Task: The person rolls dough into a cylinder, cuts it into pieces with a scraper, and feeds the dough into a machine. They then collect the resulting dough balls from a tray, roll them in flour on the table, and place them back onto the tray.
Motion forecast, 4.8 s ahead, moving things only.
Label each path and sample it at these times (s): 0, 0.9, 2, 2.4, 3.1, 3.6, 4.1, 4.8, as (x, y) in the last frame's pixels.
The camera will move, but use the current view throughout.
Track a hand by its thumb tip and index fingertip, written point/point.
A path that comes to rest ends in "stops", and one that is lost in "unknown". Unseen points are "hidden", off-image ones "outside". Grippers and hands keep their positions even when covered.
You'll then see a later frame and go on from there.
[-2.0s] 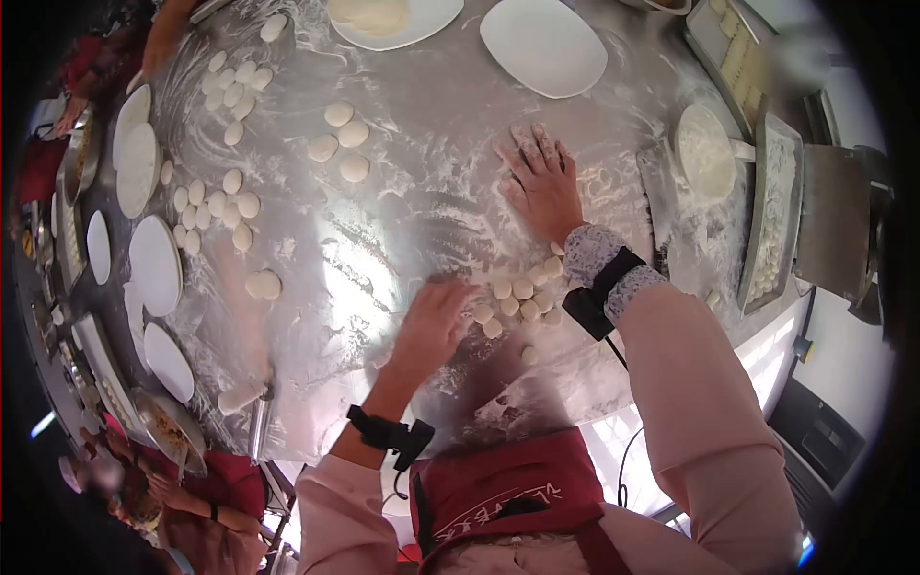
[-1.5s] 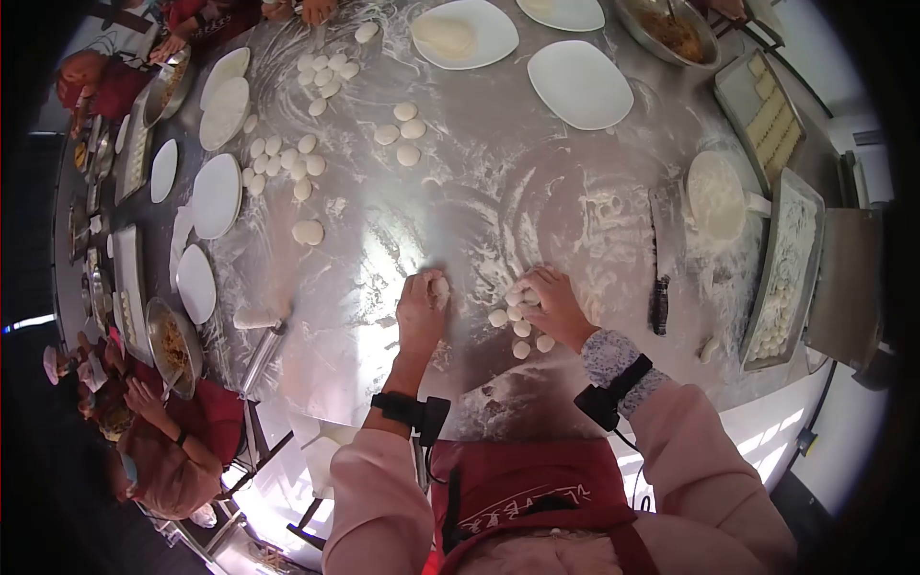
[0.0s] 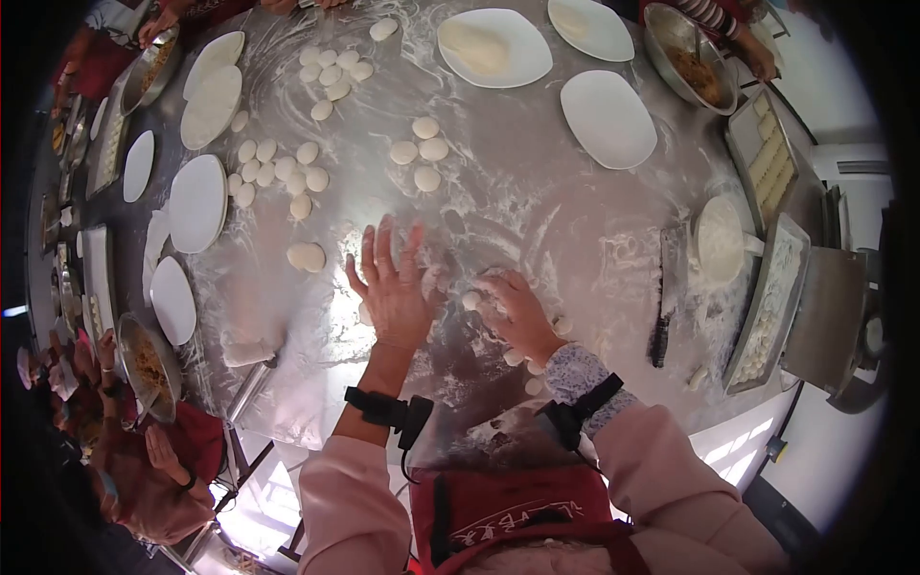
left hand: (433, 268)/(417, 223) (487, 351)/(487, 325) (466, 273)/(466, 234) (531, 269)/(545, 231) (527, 267)/(532, 226) (501, 266)/(510, 231) (516, 336)/(521, 316) (522, 262)/(528, 226)
right hand: (483, 309)/(479, 288) (527, 299)/(526, 272) (512, 307)/(512, 277) (595, 317)/(596, 296) (557, 310)/(560, 287) (550, 344)/(552, 320) (575, 341)/(573, 315) (584, 322)/(582, 303)

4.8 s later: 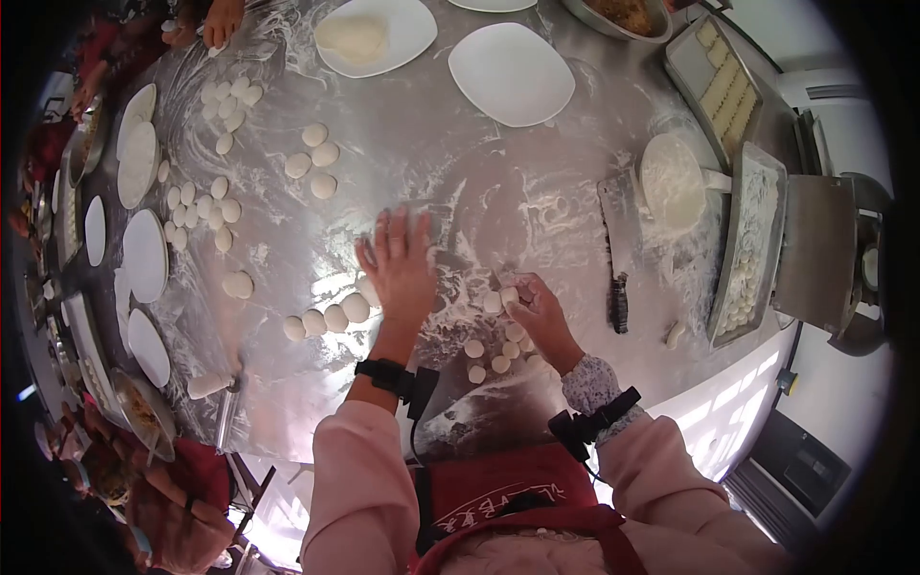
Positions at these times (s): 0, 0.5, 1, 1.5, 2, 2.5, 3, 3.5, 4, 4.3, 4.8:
left hand: (431, 249)/(425, 212) (445, 304)/(445, 273) (478, 244)/(462, 196) (401, 250)/(397, 211) (429, 261)/(422, 213) (451, 247)/(458, 208) (472, 365)/(483, 343) (504, 290)/(505, 243) (440, 271)/(446, 233) (510, 274)/(533, 234) (473, 253)/(479, 218)
right hand: (509, 303)/(506, 281) (517, 300)/(520, 277) (525, 307)/(529, 271) (463, 309)/(467, 284) (500, 288)/(502, 269) (518, 341)/(515, 319) (514, 343)/(508, 322) (533, 323)/(537, 291) (488, 315)/(490, 284) (533, 315)/(538, 289) (529, 322)/(529, 297)

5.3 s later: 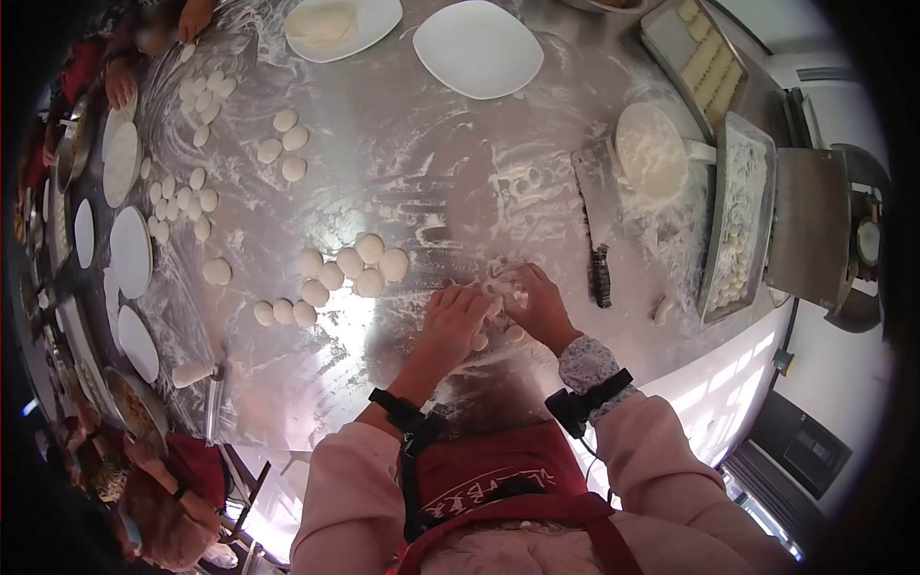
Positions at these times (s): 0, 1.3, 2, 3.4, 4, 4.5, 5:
small dough ball: (456, 351) (456, 351) (456, 351) (456, 351) (438, 335) (423, 320) hidden
left hand: (485, 318)/(488, 302) (487, 238)/(503, 201) (402, 243)/(400, 202) (412, 315)/(421, 282) (454, 367)/(458, 344) (426, 331)/(415, 309) (457, 287)/(462, 248)
right hand: (505, 301)/(504, 274) (513, 286)/(520, 263) (475, 292)/(468, 264) (511, 289)/(520, 259) (472, 245)/(474, 201) (471, 240)/(467, 203) (472, 238)/(465, 202)

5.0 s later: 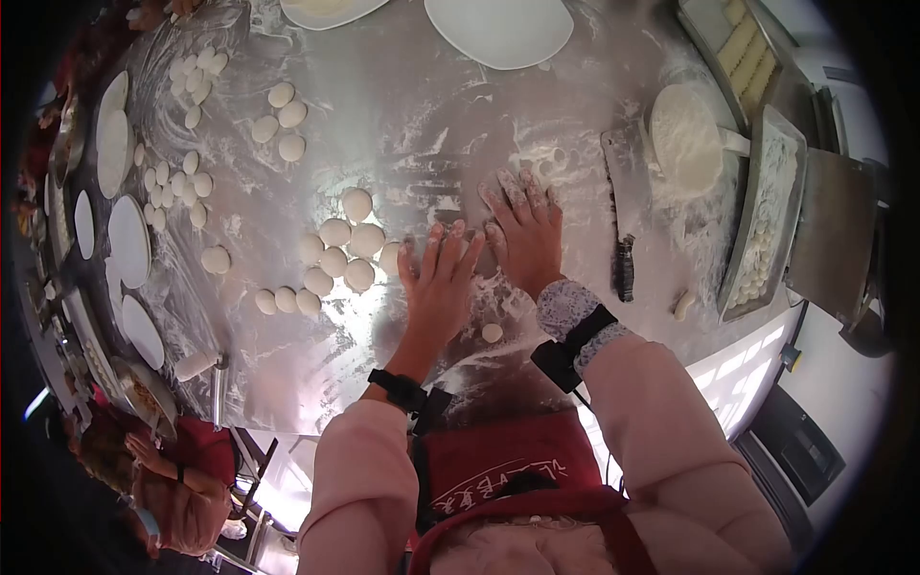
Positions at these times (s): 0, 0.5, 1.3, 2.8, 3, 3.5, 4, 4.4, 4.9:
floured metal tray: (763, 214) (763, 214) (763, 214) (763, 214) (763, 214) (763, 214) (768, 232) (777, 270) (765, 394)
left hand: (472, 277)/(478, 237) (457, 283)/(445, 268) (483, 189)/(492, 139) (394, 369)/(395, 341) (572, 391)/(581, 370) (708, 296)/(709, 272) (734, 236)/(746, 218) (749, 296)/(737, 274) (683, 480)/(680, 457)
right hand: (490, 225)/(483, 184) (494, 225)/(487, 186) (496, 222)/(497, 179) (566, 360)/(565, 338) (645, 403)/(647, 389) (688, 441)/(692, 432) (719, 410)/(722, 400) (763, 355)/(755, 343) (783, 394)/(782, 371)

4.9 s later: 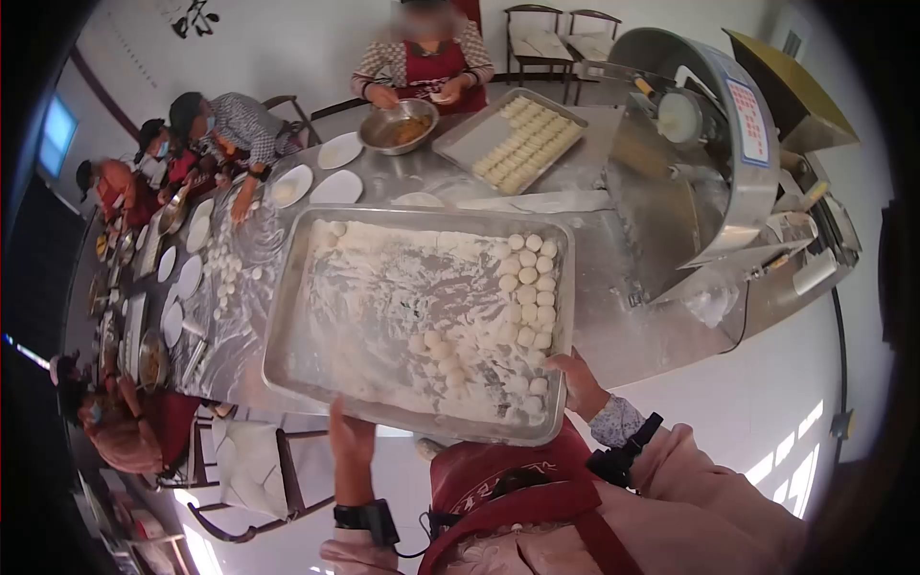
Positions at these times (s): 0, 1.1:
floured metal tray: (420, 321) (263, 420)
left hand: (338, 396)/(350, 385) (203, 473)/(203, 473)
right hand: (549, 364)/(536, 340) (354, 385)/(360, 370)

